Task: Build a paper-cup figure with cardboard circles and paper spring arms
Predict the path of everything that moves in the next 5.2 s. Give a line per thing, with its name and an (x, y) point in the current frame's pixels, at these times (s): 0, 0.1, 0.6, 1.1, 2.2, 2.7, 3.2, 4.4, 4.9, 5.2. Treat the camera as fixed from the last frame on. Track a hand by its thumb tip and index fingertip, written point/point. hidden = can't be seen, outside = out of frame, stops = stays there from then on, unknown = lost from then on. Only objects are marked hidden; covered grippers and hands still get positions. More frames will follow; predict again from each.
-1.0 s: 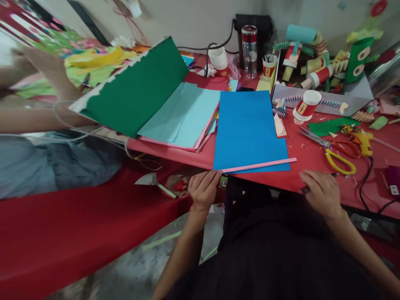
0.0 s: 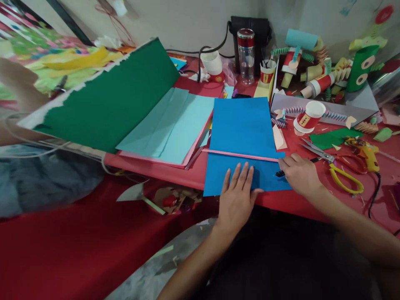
long pink paper strip: (242, 155) (242, 152) (243, 157) (243, 156) (242, 157) (245, 157) (246, 156) (231, 156) (237, 155) (240, 155)
black pen: (289, 171) (288, 169) (298, 169) (296, 170) (296, 170) (297, 169) (269, 157) (221, 142) (236, 141) (241, 141)
left hand: (257, 187)/(252, 163) (260, 183)/(253, 158) (258, 176)/(251, 156) (257, 175)/(250, 156) (259, 177)/(250, 155) stops
right hand: (286, 165)/(282, 166) (285, 163)/(279, 162) (287, 167)/(277, 157) (289, 167)/(276, 156) (289, 167)/(277, 156) (290, 165)/(278, 155) (271, 138)/(261, 147) (212, 146)/(216, 148) (227, 144)/(230, 147) (233, 144)/(236, 147)

